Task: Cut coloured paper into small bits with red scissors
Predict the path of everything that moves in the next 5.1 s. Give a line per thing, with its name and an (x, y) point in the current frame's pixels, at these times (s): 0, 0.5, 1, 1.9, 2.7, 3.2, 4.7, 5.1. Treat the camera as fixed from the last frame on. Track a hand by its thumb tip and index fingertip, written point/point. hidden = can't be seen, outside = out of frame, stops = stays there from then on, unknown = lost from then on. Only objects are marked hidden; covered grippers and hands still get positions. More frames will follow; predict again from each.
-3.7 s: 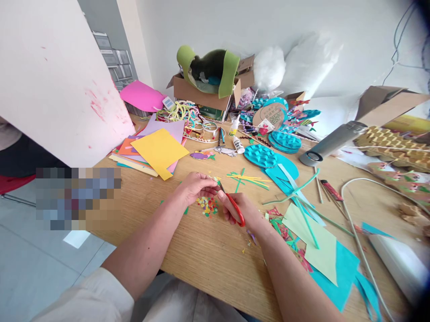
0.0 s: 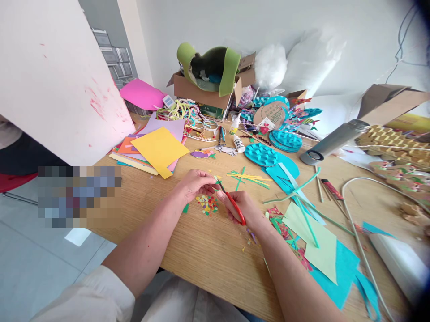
small bunch of green and yellow paper strips: (217, 181) (218, 177) (221, 179) (221, 179) (221, 179) (221, 180) (207, 172) (209, 172)
left hand: (220, 181)/(217, 184) (219, 177)/(217, 179) (221, 179)/(219, 180) (223, 179)/(221, 181) (222, 179)/(221, 182) (222, 179)/(220, 182) (209, 169)/(207, 171) (211, 171)/(211, 172)
right hand: (214, 195)/(229, 213) (215, 191)/(225, 213) (215, 190)/(225, 212) (216, 191)/(227, 211) (216, 191)/(228, 211) (216, 190)/(228, 211) (218, 188)/(228, 212) (232, 178)/(228, 206)

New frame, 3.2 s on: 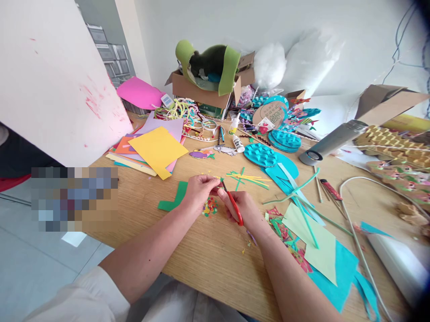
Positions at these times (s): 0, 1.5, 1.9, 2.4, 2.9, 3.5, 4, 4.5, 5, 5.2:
red-handled scissors: (232, 201) (234, 200) (235, 198) (245, 191) (240, 190) (301, 236) (289, 229) (262, 215) (259, 215) (258, 214)
small bunch of green and yellow paper strips: (221, 181) (207, 173) (208, 172) (219, 182) (219, 187) hidden hidden hidden hidden hidden
left hand: (222, 180)/(220, 183) (208, 170)/(207, 172) (211, 171)/(210, 173) (222, 181)/(222, 184) (227, 186)/(227, 190) (224, 176)/(221, 174) (199, 179)/(207, 178) (205, 187)/(213, 177) (216, 210)/(228, 195) (214, 203)/(224, 190)
right hand: (216, 192)/(228, 212) (218, 189)/(227, 213) (232, 179)/(228, 208) (225, 187)/(229, 188) (231, 186)/(233, 184) (283, 228)/(287, 230) (278, 214)/(280, 219) (254, 202)/(257, 206) (251, 205)/(253, 208) (249, 205)/(252, 208)

